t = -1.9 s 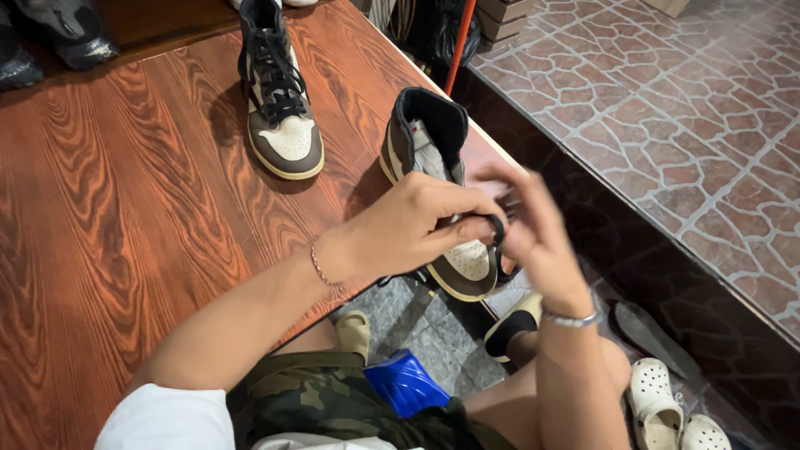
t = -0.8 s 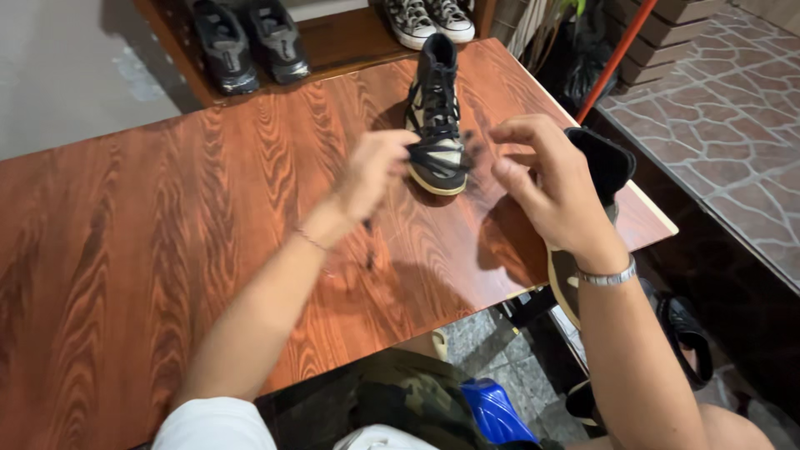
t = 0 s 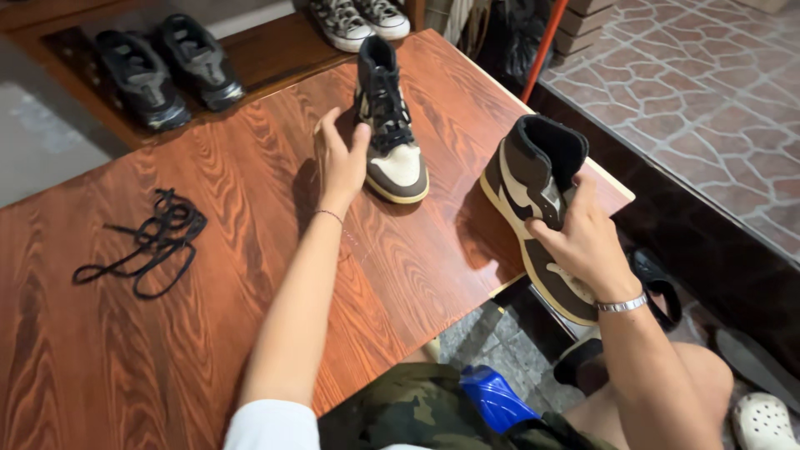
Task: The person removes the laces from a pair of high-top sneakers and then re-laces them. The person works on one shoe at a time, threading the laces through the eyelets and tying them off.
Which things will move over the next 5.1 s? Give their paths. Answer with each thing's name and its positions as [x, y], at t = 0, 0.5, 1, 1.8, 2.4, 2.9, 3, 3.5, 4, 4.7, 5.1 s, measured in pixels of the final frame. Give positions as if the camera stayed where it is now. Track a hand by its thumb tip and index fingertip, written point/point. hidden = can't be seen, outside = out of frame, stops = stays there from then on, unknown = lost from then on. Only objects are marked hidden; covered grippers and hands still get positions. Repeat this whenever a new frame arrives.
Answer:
brown and cream high-top sneaker: [544, 210] [513, 122] [487, 99] [486, 96] [481, 122] [475, 130] stops
brown and cream high-top sneaker: [388, 125] [398, 127] [409, 106] [413, 94] [390, 116] [371, 121] [371, 121] [371, 121] [371, 121] [391, 121] [460, 193]
left hand: [364, 127]/[335, 106] [377, 126]/[349, 111] [399, 134]/[371, 107] [391, 140]/[372, 119] [393, 153]/[362, 124] [365, 147]/[359, 142] [366, 150]/[364, 144] [363, 143]/[360, 163] [354, 144]/[355, 167] [344, 143]/[344, 167] [385, 139]/[376, 171]
right hand: [530, 223]/[573, 172] [503, 140]/[538, 91] [471, 126]/[502, 84] [470, 130]/[501, 88] [472, 144]/[505, 99] [481, 139]/[490, 112] [471, 134]/[473, 117] [435, 138]/[446, 142] [420, 112]/[434, 105] [408, 122]/[419, 100] [474, 209]/[492, 181]

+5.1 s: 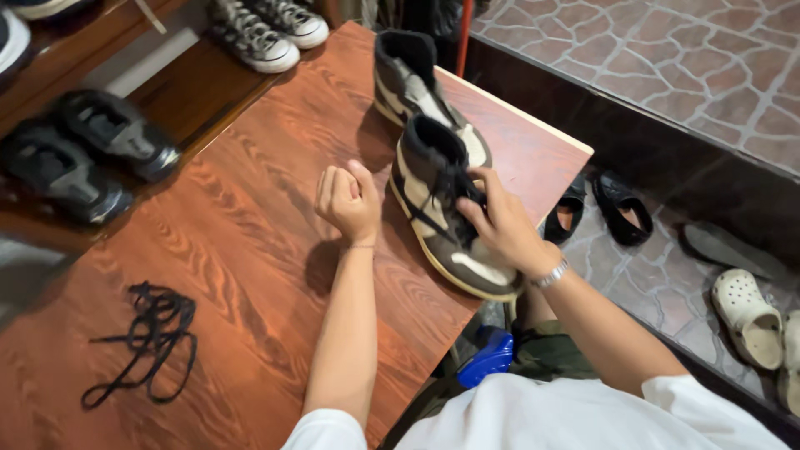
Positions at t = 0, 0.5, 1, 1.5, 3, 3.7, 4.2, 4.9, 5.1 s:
brown and cream high-top sneaker: [450, 212] [492, 232] [503, 233] [501, 235] [539, 278] [536, 278] [526, 266] [538, 262] [542, 260]
black shoelace: [452, 202] [482, 233] [485, 227] [489, 227] [477, 233] [496, 248] [502, 247] [475, 222] [453, 211]
left hand: [349, 159]/[352, 194] [475, 189]/[460, 191] [466, 191]/[459, 192] [471, 203]/[462, 198] [474, 207]/[461, 199] [467, 214]/[464, 200] [467, 208]/[461, 197] [461, 205]/[455, 190] [459, 212]/[459, 190]
right hand: [459, 202]/[467, 169] [501, 221]/[501, 216] [593, 203]/[600, 205] [562, 236]/[567, 224] [560, 243]/[575, 228] [488, 220]/[492, 213] [501, 271]/[513, 260] [569, 256]/[578, 261] [555, 275]/[564, 275]

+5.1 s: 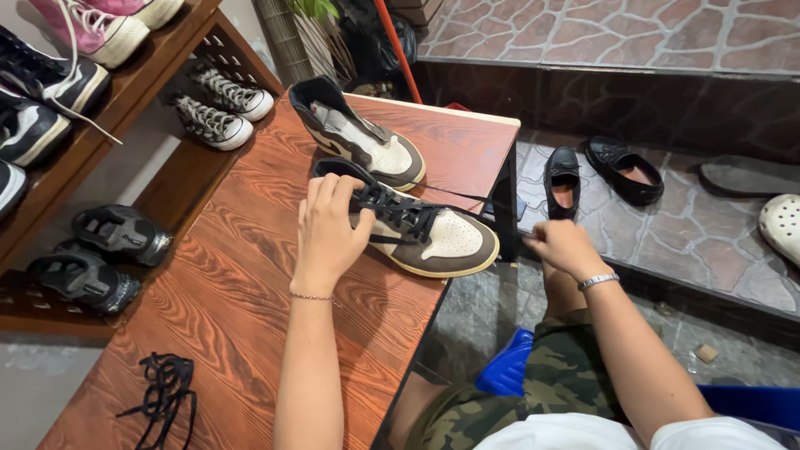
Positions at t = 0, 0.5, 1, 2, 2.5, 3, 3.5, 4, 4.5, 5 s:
brown and cream high-top sneaker: [410, 225] [409, 226] [404, 222] [401, 229] [405, 229] [422, 239] [408, 241] [397, 232] [403, 238] [407, 228]
black shoelace: [410, 212] [406, 213] [394, 207] [388, 217] [394, 217] [409, 227] [391, 223] [380, 212] [383, 220] [383, 213]
left hand: [369, 209]/[360, 189] [361, 210]/[358, 187] [317, 218]/[313, 190] [232, 221]/[235, 204] [355, 204]/[351, 189] [362, 213]/[359, 200] stops
right hand: [527, 243]/[538, 240] [500, 185]/[500, 173] [441, 228]/[442, 213] [426, 224]/[424, 222] [379, 191]/[357, 177] [383, 211]/[384, 202] [383, 203]/[409, 210] [385, 250]/[389, 233] [376, 204]/[391, 202] [385, 254]/[392, 248]

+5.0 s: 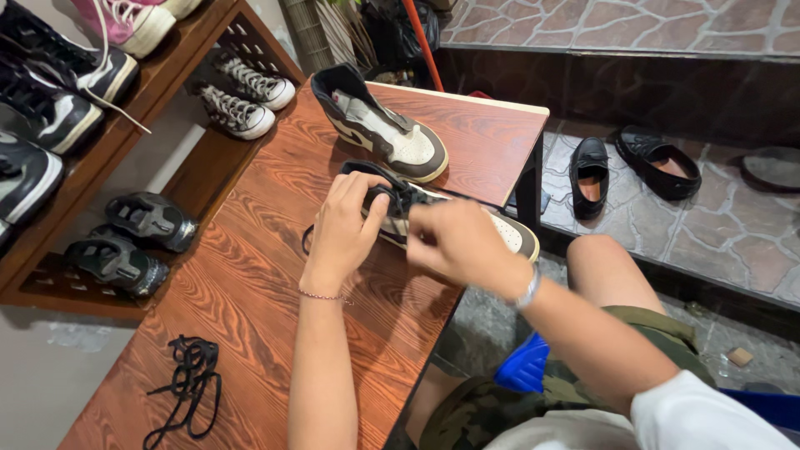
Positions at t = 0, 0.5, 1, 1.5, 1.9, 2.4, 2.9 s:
brown and cream high-top sneaker: [431, 219] [424, 227] [444, 250] [456, 239] [449, 242] stops
black shoelace: [408, 204] [423, 217] [434, 236] [428, 223] [430, 227] [442, 232] [429, 227]
left hand: [385, 197]/[383, 187] [396, 194]/[388, 189] [393, 195]/[391, 192] [323, 260]/[319, 261] [351, 250]/[339, 237] [421, 200]/[414, 194] [393, 262]/[388, 262]
right hand: [408, 245]/[415, 239] [421, 194]/[423, 184] [438, 161]/[430, 140] [447, 177]/[422, 173] [443, 187]/[414, 171] [440, 185]/[417, 169] [437, 187]/[417, 180]

